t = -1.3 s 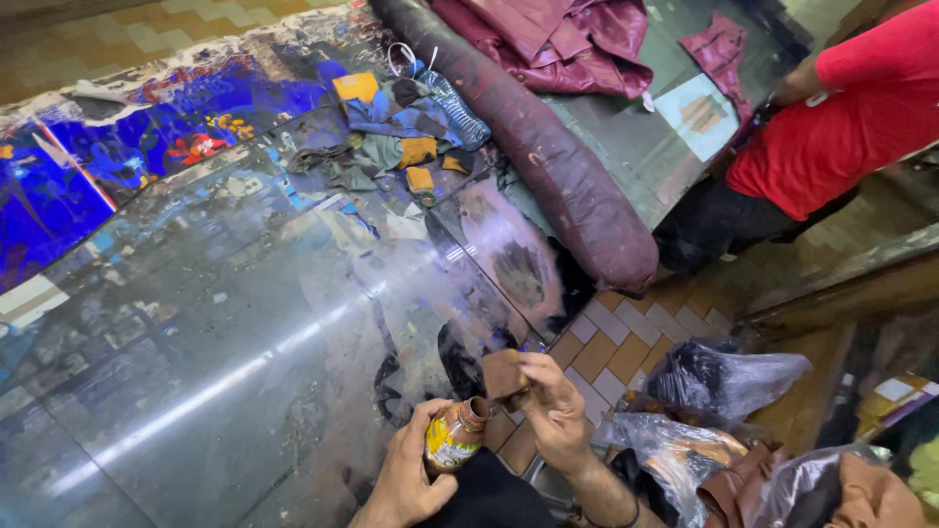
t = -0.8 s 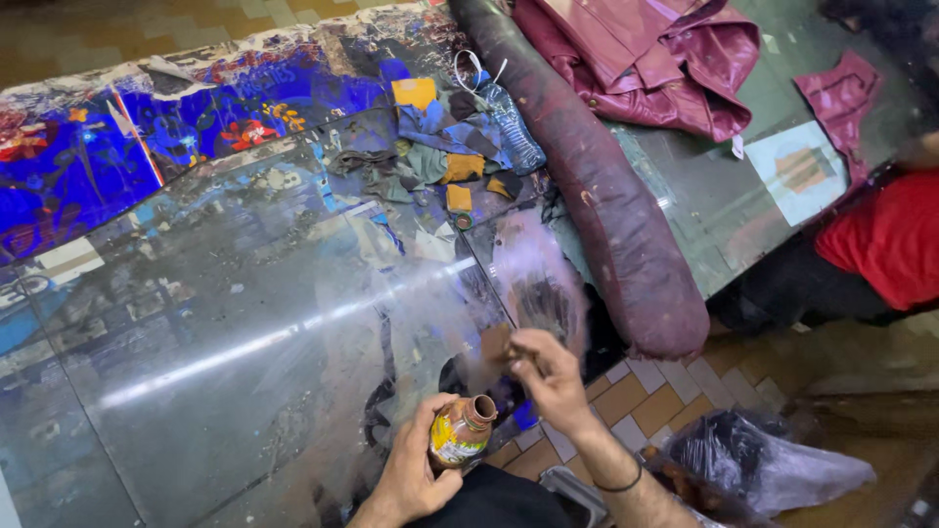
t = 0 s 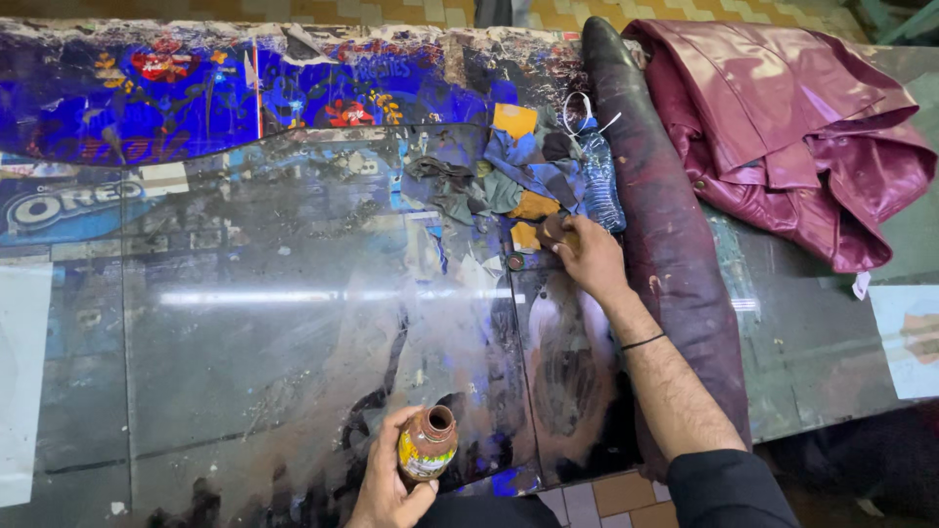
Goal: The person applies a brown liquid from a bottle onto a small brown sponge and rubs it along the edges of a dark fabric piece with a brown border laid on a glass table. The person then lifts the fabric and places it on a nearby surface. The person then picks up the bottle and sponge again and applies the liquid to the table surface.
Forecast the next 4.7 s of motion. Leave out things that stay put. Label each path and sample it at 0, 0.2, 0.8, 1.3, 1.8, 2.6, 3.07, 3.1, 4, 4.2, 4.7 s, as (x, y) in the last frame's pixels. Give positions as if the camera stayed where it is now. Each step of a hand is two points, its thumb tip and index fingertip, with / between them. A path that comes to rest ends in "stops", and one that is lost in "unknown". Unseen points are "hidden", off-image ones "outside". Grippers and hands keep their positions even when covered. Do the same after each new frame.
brown liquid bottle with yellow label: (427, 444) (429, 440) (426, 432) (426, 417) (408, 428) (430, 416) (440, 418) (440, 418) (468, 436) (466, 424) (461, 422)
green bottle cap: (515, 263) (515, 263) (515, 263) (517, 279) (490, 283) (463, 382) (467, 391) (468, 391) hidden hidden hidden
left hand: (427, 479)/(418, 410) (429, 475)/(419, 406) (420, 465)/(412, 403) (419, 456)/(408, 393) (408, 466)/(396, 398) (418, 453)/(415, 390) (425, 457)/(423, 389) (426, 457)/(424, 388) (458, 472)/(457, 403) (462, 461)/(463, 394) (455, 455)/(458, 385)
right hand: (555, 247)/(567, 225) (547, 254)/(558, 235) (510, 269)/(525, 262) (506, 272)/(512, 263) (487, 295)/(500, 263) (480, 397)/(463, 360) (488, 401)/(468, 370) (488, 402)/(468, 371) (499, 410)/(485, 371) (506, 391)/(494, 351) (500, 396)/(493, 350)

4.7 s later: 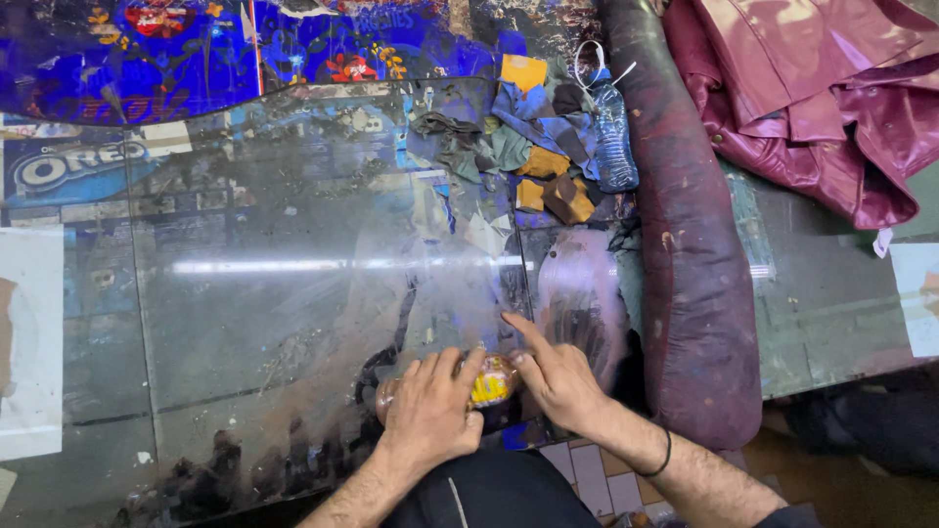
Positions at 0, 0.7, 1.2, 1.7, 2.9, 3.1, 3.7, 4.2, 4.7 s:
brown liquid bottle with yellow label: (478, 386) (495, 398) (498, 386) (505, 370) (492, 80) stops
blue stained rag: (540, 125) (540, 125) (540, 125) (540, 125) (540, 125) (540, 125) (540, 125) (601, 129) (681, 119)
left hand: (472, 417)/(475, 349) (483, 428)/(489, 366) (486, 420)/(492, 358) (493, 402)/(496, 336) (502, 51)/(461, 38) (473, 65)/(453, 47) (495, 325)/(487, 291) (423, 364)/(410, 335) (439, 357)/(428, 330)
right hand: (518, 361)/(512, 315) (522, 368)/(511, 330) (530, 361)/(516, 326) (534, 343)/(520, 308) (736, 233)/(764, 217) (740, 230)/(768, 212) (586, 133)/(597, 113) (631, 109)/(628, 101) (719, 88)/(716, 85)

